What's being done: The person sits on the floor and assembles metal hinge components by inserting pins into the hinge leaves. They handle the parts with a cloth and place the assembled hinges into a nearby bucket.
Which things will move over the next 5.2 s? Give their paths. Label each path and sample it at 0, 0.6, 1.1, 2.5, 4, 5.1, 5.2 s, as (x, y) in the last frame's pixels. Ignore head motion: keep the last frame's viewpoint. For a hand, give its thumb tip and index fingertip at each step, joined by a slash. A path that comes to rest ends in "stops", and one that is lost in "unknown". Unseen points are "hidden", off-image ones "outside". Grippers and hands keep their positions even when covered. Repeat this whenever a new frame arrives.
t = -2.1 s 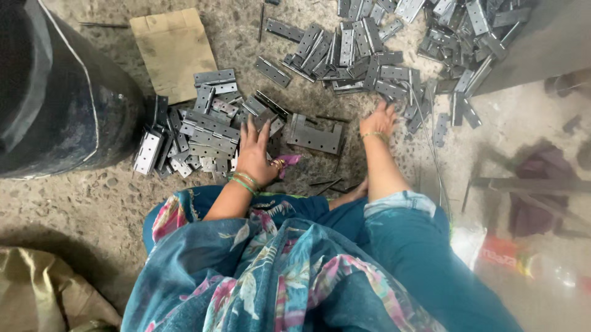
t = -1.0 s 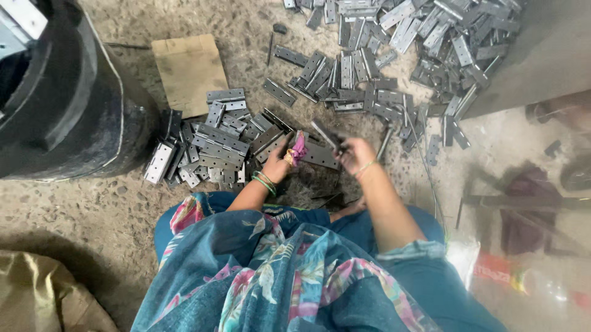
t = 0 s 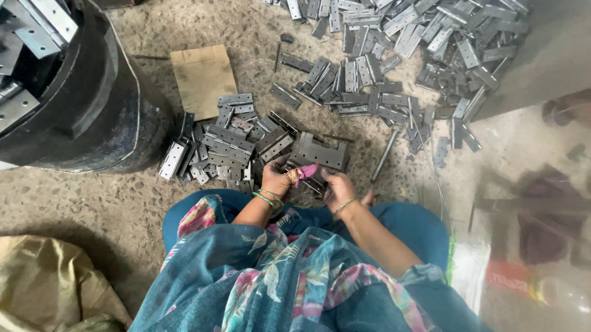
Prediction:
stack of steel hinges: (307, 179) (302, 175) (285, 157) (283, 154) (289, 152) (293, 158) (290, 153)
steel hinge: (354, 110) (354, 110) (346, 105) (351, 135) (325, 156) (311, 168) (318, 157)
left hand: (304, 170)/(296, 150) (300, 167)/(299, 154) (292, 154)/(289, 149) (283, 138)/(290, 135) (297, 150)/(274, 136) (304, 157)/(284, 138) (301, 154)/(281, 138)
right hand: (321, 166)/(318, 162) (319, 171)/(312, 168) (334, 118)/(347, 96) (360, 137)/(357, 134) (325, 156)/(323, 162) (324, 167)/(321, 166) (323, 161)/(323, 161)

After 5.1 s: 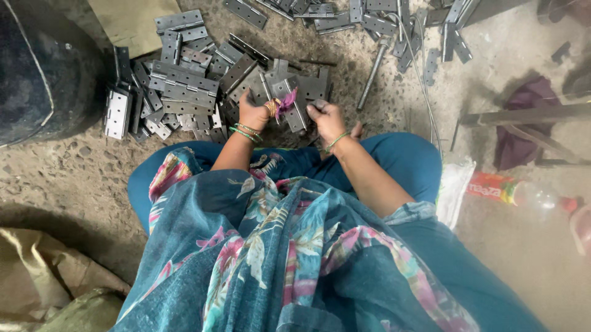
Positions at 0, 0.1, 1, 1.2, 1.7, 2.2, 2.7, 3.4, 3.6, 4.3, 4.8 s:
stack of steel hinges: (271, 95) (266, 90) (272, 97) (272, 93) (266, 85) (251, 89) (254, 87) (254, 72) (242, 75) (236, 73) (237, 78)
steel hinge: (294, 106) (300, 92) hidden hidden hidden hidden hidden hidden hidden hidden hidden
steel hinge: (334, 24) (334, 24) (334, 24) (307, 24) (336, 39) (320, 62) (315, 90) hidden hidden hidden hidden
steel hinge: (246, 11) (246, 11) (246, 11) (246, 11) (246, 11) (246, 11) (246, 11) (246, 11) (246, 11) (246, 2) (300, 15)
left hand: (283, 92)/(256, 71) (279, 89)/(252, 71) (267, 89)/(251, 88) (264, 83)/(259, 81) (264, 70)/(258, 66) (242, 71)/(231, 75) (240, 65)/(239, 64) (251, 62)/(239, 56) (234, 64)/(229, 63) (226, 67)/(224, 63) (223, 66)/(227, 62)
right hand: (307, 101)/(303, 101) (305, 95)/(305, 94) (298, 21)/outside (303, 36)/outside (348, 34)/(336, 34) (313, 75)/(310, 76) (315, 84)/(318, 91) (269, 29)/(273, 15) (244, 21)/outside (244, 8)/outside (315, 14)/(303, 15)

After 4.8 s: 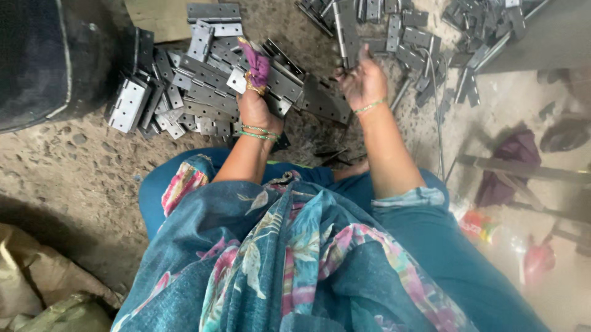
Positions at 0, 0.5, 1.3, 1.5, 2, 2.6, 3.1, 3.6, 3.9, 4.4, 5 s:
stack of steel hinges: (268, 85) (266, 97) (277, 111) (280, 107) (296, 112) (295, 107) (291, 112) (291, 112) (287, 106) (281, 101) (276, 101)
steel hinge: (346, 33) (355, 81) (334, 109) (328, 100) (316, 113) hidden hidden hidden hidden hidden hidden
steel hinge: (373, 45) (373, 45) (373, 45) (373, 45) (373, 45) (373, 45) (373, 45) (362, 52) (367, 60) (396, 78) (338, 113)
left hand: (257, 71)/(259, 65) (258, 83)/(251, 72) (284, 97)/(274, 81) (302, 103)/(275, 79) (312, 118)/(301, 87) (273, 91)/(290, 82) (289, 102)/(286, 87) (291, 104)/(286, 91) (287, 98)/(284, 86) (284, 96)/(278, 83) (279, 88)/(265, 75)
right hand: (364, 38)/(350, 35) (352, 100)/(347, 95) (337, 103)/(332, 111) (330, 111)/(330, 111) (333, 122)/(328, 119) (311, 149)/(314, 130) (363, 66)/(374, 29) (367, 55)/(365, 37) (377, 59)/(381, 40) (400, 84)/(392, 78) (337, 100)/(335, 108)

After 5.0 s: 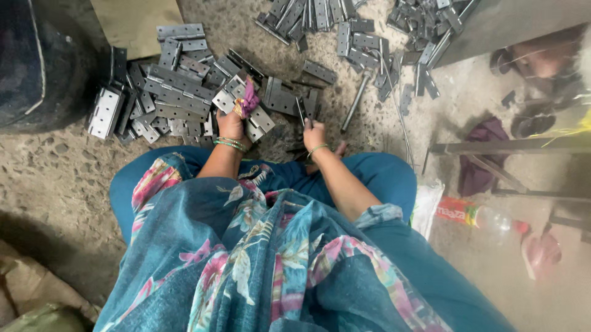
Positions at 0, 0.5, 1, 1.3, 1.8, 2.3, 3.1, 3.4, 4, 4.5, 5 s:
long steel bolt: (355, 102) (355, 102) (355, 102) (355, 102) (355, 102) (355, 102) (355, 102) (360, 94) (369, 62) (325, 90) (319, 93)
stack of steel hinges: (244, 109) (253, 110) (265, 112) (269, 110) (270, 110) (277, 116) (266, 114) (277, 93) (297, 100) (293, 105) (291, 104)
steel hinge: (301, 113) (287, 104) (283, 109) (290, 112) hidden hidden hidden hidden hidden hidden hidden
left hand: (244, 95)/(232, 87) (264, 100)/(240, 81) (277, 105)/(259, 87) (278, 104)/(265, 88) (279, 106)/(264, 90) (283, 122)/(263, 90) (268, 105)/(270, 102) (289, 101)/(276, 78) (297, 108)/(295, 90) (298, 114)/(290, 97) (298, 115)/(290, 94)
right hand: (301, 103)/(301, 111) (293, 116)/(296, 105) (296, 118)/(299, 114) (299, 118)/(302, 114) (302, 113)/(303, 112) (313, 127)/(310, 127) (334, 92)/(342, 88) (344, 114)/(352, 111) (374, 86)/(365, 96) (329, 122)/(324, 128) (324, 122)/(322, 123)

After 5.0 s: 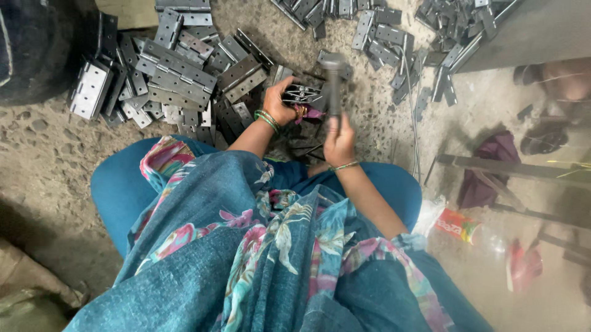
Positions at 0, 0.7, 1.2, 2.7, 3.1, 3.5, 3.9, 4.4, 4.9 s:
long steel bolt: (334, 92) (352, 89) (355, 70) (358, 83) stops
stack of steel hinges: (301, 95) (286, 86) (186, 10) outside stops
small pile of steel hinges: (171, 72) (171, 72) (171, 72) (182, 78) (180, 71) (179, 72) (181, 70) (180, 56) (191, 61)
left hand: (307, 107)/(301, 84) (296, 98)/(290, 77) (202, 25)/outside (128, 109)/(104, 83) (157, 138)/(165, 113) (187, 144)/(198, 121) (184, 134)/(199, 109) (173, 118)/(192, 80) (188, 82)/(191, 65)
right hand: (334, 120)/(331, 120) (351, 105)/(364, 107) (349, 78)/(356, 76) (254, 119)/(235, 93) (233, 137)/(208, 123) (227, 146)/(207, 132) (225, 124)/(198, 110) (232, 111)/(205, 86) (326, 106)/(325, 79)

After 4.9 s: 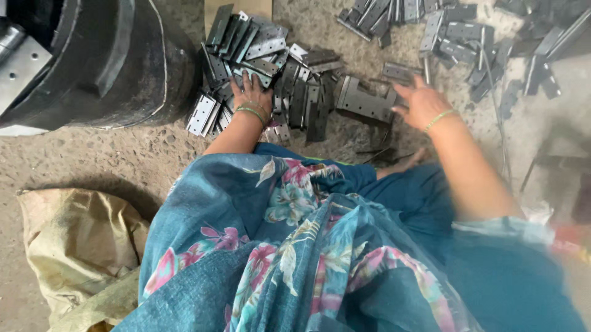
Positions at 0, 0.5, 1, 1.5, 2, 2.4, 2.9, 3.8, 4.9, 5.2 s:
left hand: (269, 102)/(271, 87) (262, 85)/(250, 49) (254, 73)/(229, 43) (257, 72)/(229, 44) (273, 82)/(250, 47) (279, 87)/(264, 49) (322, 108)/(324, 71) (350, 126)/(352, 113) (355, 139)/(358, 126) (350, 152)/(355, 140)
right hand: (396, 111)/(395, 85) (409, 94)/(417, 76) (436, 69)/(441, 59) (419, 73)/(438, 63) (419, 81)/(424, 71) (411, 91)/(417, 83) (454, 74)/(463, 65) (438, 108)/(440, 106) (451, 116)/(451, 108) (448, 121)/(446, 117)

